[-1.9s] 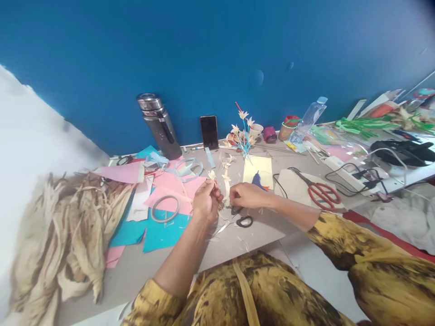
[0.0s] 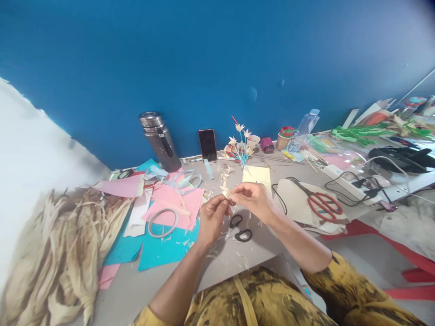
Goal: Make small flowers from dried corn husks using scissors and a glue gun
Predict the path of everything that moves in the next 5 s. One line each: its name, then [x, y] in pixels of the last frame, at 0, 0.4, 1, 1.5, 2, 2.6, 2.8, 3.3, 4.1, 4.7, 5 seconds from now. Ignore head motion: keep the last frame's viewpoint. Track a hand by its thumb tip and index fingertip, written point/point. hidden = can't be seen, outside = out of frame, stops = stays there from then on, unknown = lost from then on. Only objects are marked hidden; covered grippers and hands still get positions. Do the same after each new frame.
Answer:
small corn husk flower: [226, 194] [226, 194] [234, 201] [236, 206] [234, 204] [234, 203] [234, 203] [237, 207] [233, 200] stops
left hand: [229, 201]/[234, 206] [230, 199]/[232, 206] [237, 208]/[234, 211] [239, 211]/[236, 213] [241, 210]/[238, 214] [237, 207]/[235, 210] [238, 206]/[236, 208] [242, 213]/[236, 211] [238, 209]/[234, 211] [238, 209]/[238, 212] [240, 208]/[238, 212]
right hand: [230, 196]/[231, 196] [232, 197]/[230, 195] [238, 200]/[240, 202] [237, 204]/[239, 207] [239, 204]/[240, 208] [242, 207]/[246, 208] [242, 205]/[245, 205] [240, 206]/[242, 209] stops

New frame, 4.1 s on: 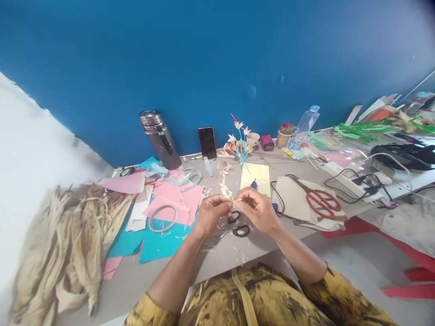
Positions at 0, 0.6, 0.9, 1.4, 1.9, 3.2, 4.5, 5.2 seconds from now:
right hand: [237, 202]/[240, 205] [235, 201]/[237, 204] [237, 201]/[238, 204] [238, 203]/[238, 204] [237, 203]/[238, 206] [239, 212]/[240, 215] [232, 206]/[235, 209] [232, 209]/[234, 208]

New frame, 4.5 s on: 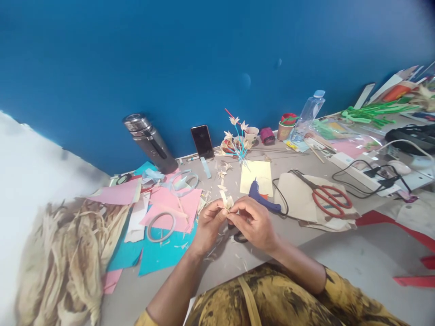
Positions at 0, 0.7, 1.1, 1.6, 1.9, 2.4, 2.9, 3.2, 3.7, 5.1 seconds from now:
small corn husk flower: [228, 205] [229, 207] [230, 211] [230, 211] [229, 211] [210, 203] [230, 207] [202, 190] [195, 187] [195, 187]
left hand: [228, 211]/[230, 215] [232, 216]/[228, 223] [234, 223]/[231, 224] [233, 220]/[229, 220] [233, 214]/[228, 215] [222, 211]/[219, 213] [229, 208]/[229, 210] [210, 195]/[207, 198] [204, 193]/[201, 196] [202, 192]/[202, 195]
right hand: [229, 214]/[233, 218] [228, 218]/[232, 216] [229, 223]/[235, 222] [232, 220]/[236, 218] [235, 219]/[237, 220] [263, 227]/[263, 233] [264, 227]/[264, 232] [265, 227]/[263, 230] [268, 224]/[262, 225] [221, 186]/[219, 186]

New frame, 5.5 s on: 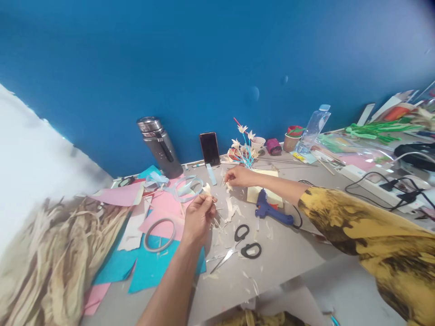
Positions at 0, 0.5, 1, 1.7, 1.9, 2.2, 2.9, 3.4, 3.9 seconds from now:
small corn husk flower: [207, 190] [210, 192] [225, 203] [231, 208] [231, 210] [231, 211] [225, 203] [228, 204] [243, 214]
corn husk petal: [228, 187] [228, 183] [221, 195] [225, 200] [225, 202] [225, 204] hidden hidden hidden
left hand: [214, 196]/[212, 202] [217, 198]/[214, 203] [225, 203]/[221, 207] [230, 209]/[227, 216] [232, 212]/[228, 217] [231, 212]/[228, 216] [225, 204]/[222, 209] [232, 206]/[227, 212] [246, 218]/[242, 224]
right hand: [231, 184]/[226, 184] [231, 180]/[228, 182] [229, 193]/[225, 196] [231, 200]/[222, 199] [230, 201]/[223, 201] [230, 203]/[224, 203] [244, 253]/[243, 260] [250, 254]/[247, 261] [250, 213]/[246, 212]

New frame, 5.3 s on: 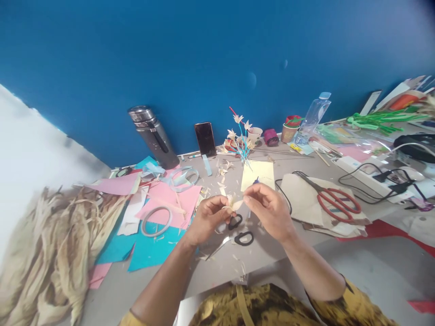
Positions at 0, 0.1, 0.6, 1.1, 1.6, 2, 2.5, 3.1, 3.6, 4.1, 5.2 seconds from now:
left hand: [235, 210]/[232, 213] [235, 209]/[231, 212] [234, 211]/[230, 213] [233, 211]/[231, 213] [235, 212]/[232, 214] [234, 211]/[232, 211] [228, 204]/[225, 207] [230, 206]/[226, 210] [231, 210]/[228, 216] [233, 208]/[230, 213] [236, 209]/[235, 215]
right hand: [244, 199]/[244, 200] [245, 201]/[245, 201] [242, 204]/[234, 207] [242, 203]/[236, 209] [241, 210]/[235, 185] [240, 210]/[234, 186] [235, 205]/[232, 187] [235, 202]/[234, 204] [236, 206]/[234, 212] [237, 207]/[234, 210] [241, 205]/[238, 209]

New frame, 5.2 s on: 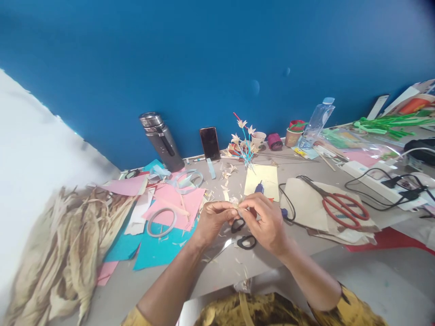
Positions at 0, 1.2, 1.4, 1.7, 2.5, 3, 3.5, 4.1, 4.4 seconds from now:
left hand: [239, 211]/[238, 218] [237, 212]/[239, 216] [239, 211]/[239, 215] [240, 209]/[238, 213] [237, 210]/[231, 213] [237, 209]/[233, 213] [238, 210]/[234, 214] [234, 208]/[232, 214] [240, 212]/[237, 220]
right hand: [244, 207]/[241, 212] [248, 206]/[250, 219] [247, 203]/[249, 218] [244, 202]/[244, 216] [240, 203]/[244, 215] [241, 205]/[246, 216] [239, 204]/[242, 216] [248, 207]/[247, 211] [250, 207]/[241, 208]

